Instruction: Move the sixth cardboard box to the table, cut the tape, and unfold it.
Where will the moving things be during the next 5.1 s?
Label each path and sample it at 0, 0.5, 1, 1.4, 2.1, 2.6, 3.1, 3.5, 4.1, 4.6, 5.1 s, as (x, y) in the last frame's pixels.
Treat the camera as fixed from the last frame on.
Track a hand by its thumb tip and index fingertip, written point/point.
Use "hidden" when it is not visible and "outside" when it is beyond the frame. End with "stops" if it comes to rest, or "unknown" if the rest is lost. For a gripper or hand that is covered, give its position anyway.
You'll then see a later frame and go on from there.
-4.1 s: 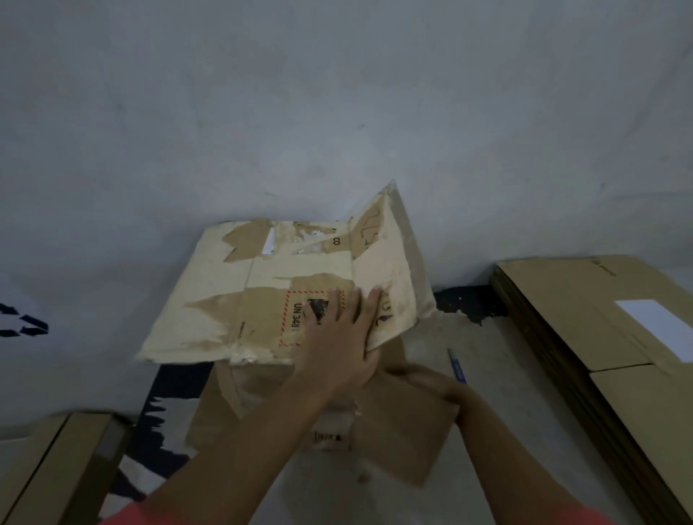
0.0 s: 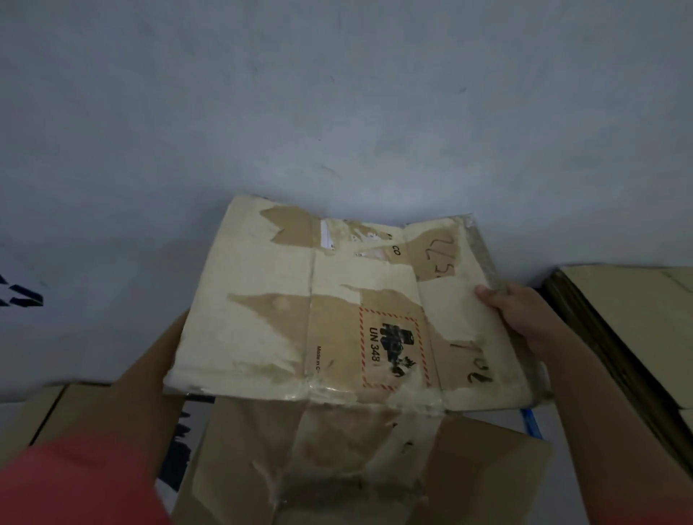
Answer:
worn cardboard box with torn surface and UN label: (363, 384) (376, 389) (365, 384) (337, 405) (344, 430) (351, 446) (382, 482) outside outside outside outside
right hand: (475, 283)/(469, 288) (475, 265)/(474, 271) (471, 266)/(479, 272) (412, 344)/(428, 316) (410, 405)/(459, 385) (409, 406)/(463, 391) (445, 395)/(473, 388) (541, 386)/(562, 376) outside outside outside

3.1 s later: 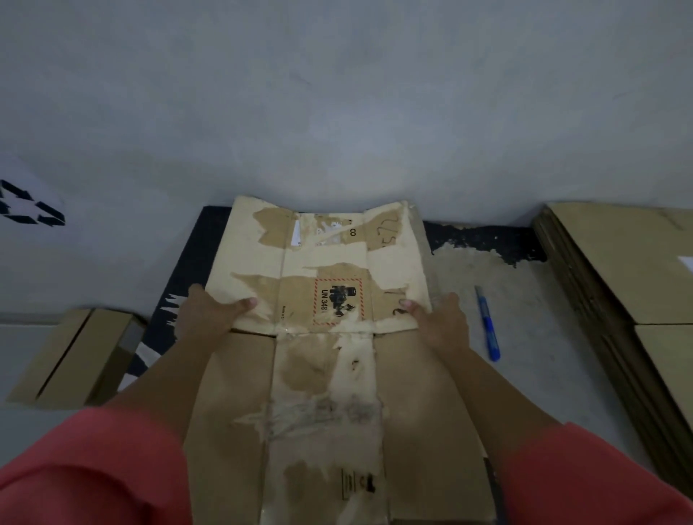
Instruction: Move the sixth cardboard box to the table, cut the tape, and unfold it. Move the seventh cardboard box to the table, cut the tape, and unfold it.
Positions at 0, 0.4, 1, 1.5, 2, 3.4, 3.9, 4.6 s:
worn cardboard box with torn surface and UN label: (327, 344) (386, 336) (665, 412) outside outside outside stops
left hand: (255, 298)/(205, 293) (275, 280)/(227, 256) (491, 312)/(427, 268) (692, 278)/(635, 248) (662, 296)/(610, 279) (399, 343)/(339, 297) outside outside
right hand: (405, 299)/(435, 299) (481, 275)/(509, 275) outside outside outside (492, 300)/(493, 269) (148, 269)/(184, 235) outside/(12, 214)

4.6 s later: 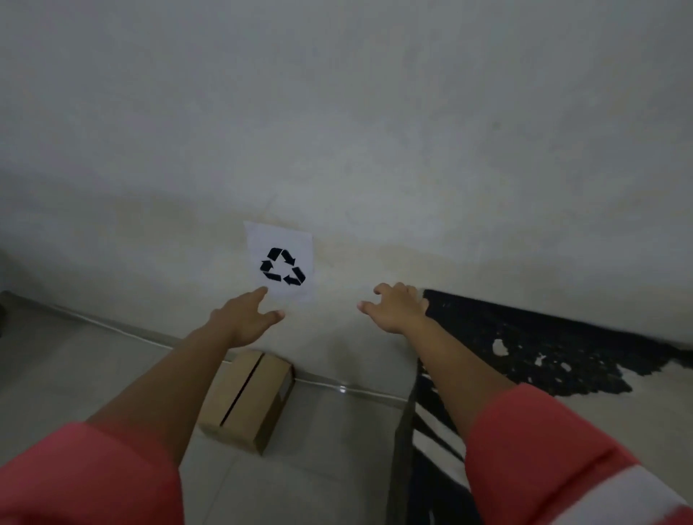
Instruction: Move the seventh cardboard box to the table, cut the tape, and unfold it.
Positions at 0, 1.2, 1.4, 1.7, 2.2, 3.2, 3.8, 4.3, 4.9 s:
brown PICO cardboard box: (247, 401) (247, 401) (247, 401) (244, 393) (243, 389) (369, 289) (654, 397) outside outside
left hand: (282, 309)/(262, 283) (216, 339)/(206, 323) (225, 362)/(213, 347) (232, 389)/(216, 374) (229, 389)/(209, 383) (355, 275)/(310, 242) (651, 362)/(524, 340) (673, 383)/(656, 393) (670, 385)/(665, 388)
right hand: (358, 300)/(377, 288) (261, 351)/(281, 349) (261, 375)/(281, 371) (252, 393)/(277, 397) (251, 393)/(267, 394) (451, 322)/(446, 309) outside outside outside

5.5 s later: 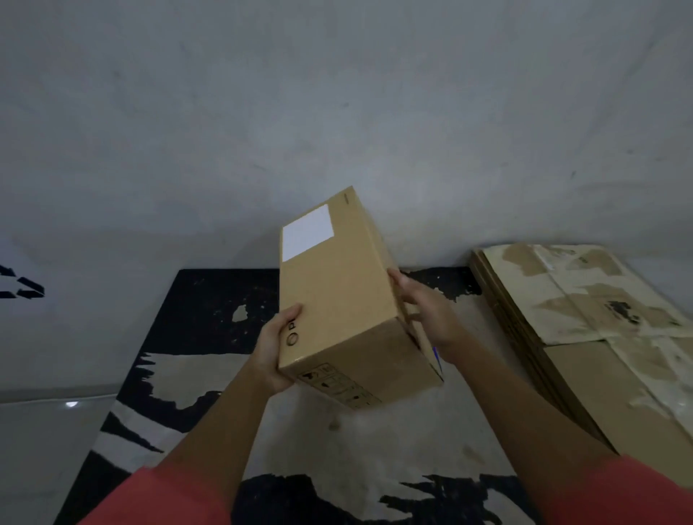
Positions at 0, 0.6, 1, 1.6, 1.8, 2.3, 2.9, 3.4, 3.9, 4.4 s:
brown PICO cardboard box: (349, 303) (316, 332) (311, 335) (315, 327) (313, 325) (313, 335) (309, 342) (310, 344) (311, 344) (323, 352)
blue utility knife: (436, 354) (436, 354) (436, 354) (431, 341) (429, 337) (427, 362) (333, 421) (345, 431) (383, 427) (394, 338)
left hand: (305, 310)/(324, 316) (243, 392)/(253, 399) (276, 305)/(272, 283) (327, 351)/(320, 309) (327, 351)/(320, 312) (331, 360)/(310, 326) (275, 392)/(310, 324) (280, 392)/(320, 329) (277, 394)/(319, 329) (264, 382)/(321, 340)
right hand: (399, 279)/(386, 268) (271, 366)/(277, 319) (288, 348)/(279, 317) (419, 332)/(421, 324) (428, 349)/(428, 339) (414, 348)/(414, 335) (328, 412)/(323, 403) (316, 401)/(319, 404) (363, 396)/(366, 407) (392, 332)/(395, 344)

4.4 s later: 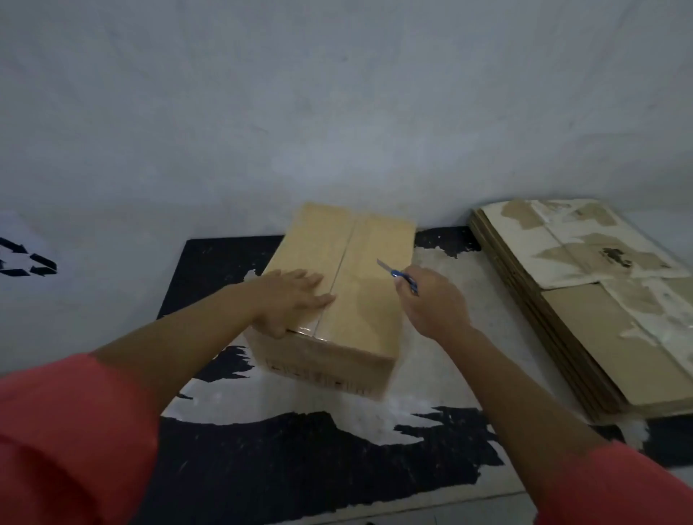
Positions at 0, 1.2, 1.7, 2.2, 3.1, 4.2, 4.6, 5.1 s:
brown PICO cardboard box: (336, 298) (335, 288) (337, 298) (308, 292) (304, 297) (306, 296) (307, 294) (292, 296)
blue utility knife: (403, 278) (426, 255) (427, 288) (390, 307) (355, 337) (399, 315) (361, 244) (264, 214)
left hand: (283, 326)/(334, 288) (289, 270)/(261, 221) (355, 278)/(343, 250) (331, 348)/(347, 279) (327, 344)/(346, 287) (323, 348)/(330, 279) (313, 301)/(309, 261) (288, 302)/(264, 237)
right hand: (400, 274)/(403, 286) (392, 272)/(424, 267) (405, 293)/(425, 302) (376, 307)/(383, 323) (352, 330)/(357, 332) (402, 314)/(408, 324) (365, 252)/(366, 250) (276, 218)/(272, 219)

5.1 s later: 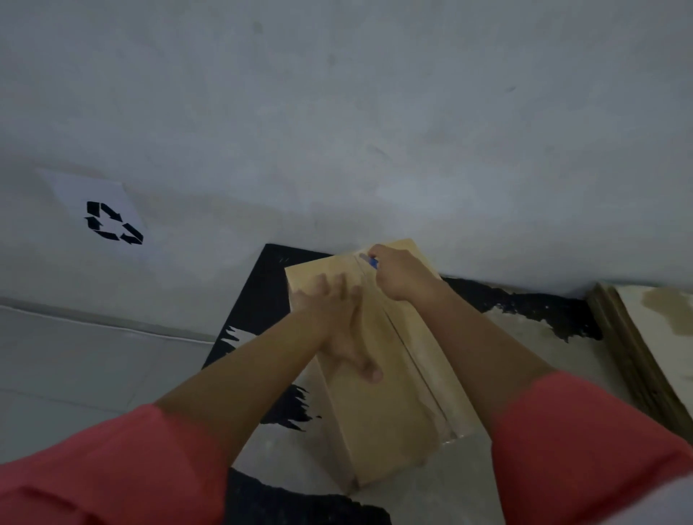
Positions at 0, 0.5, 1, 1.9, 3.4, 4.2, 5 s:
brown PICO cardboard box: (379, 363) (372, 359) (381, 360) (394, 361) (413, 356) (428, 363) (417, 355)
blue utility knife: (372, 262) hidden hidden hidden hidden (553, 439) (553, 439)
left hand: (375, 373)/(358, 279) (378, 373)/(361, 277) (376, 373)/(359, 281) (379, 366)/(357, 295) (427, 329)/(352, 268) (352, 275)/(351, 270) (323, 289)/(321, 271)
right hand: (378, 262)/(371, 259) (365, 264)/(359, 254) (394, 309)/(384, 302) (523, 487)/(474, 437) (416, 338)/(453, 299) (498, 277)/(476, 292) (543, 314)/(542, 298)

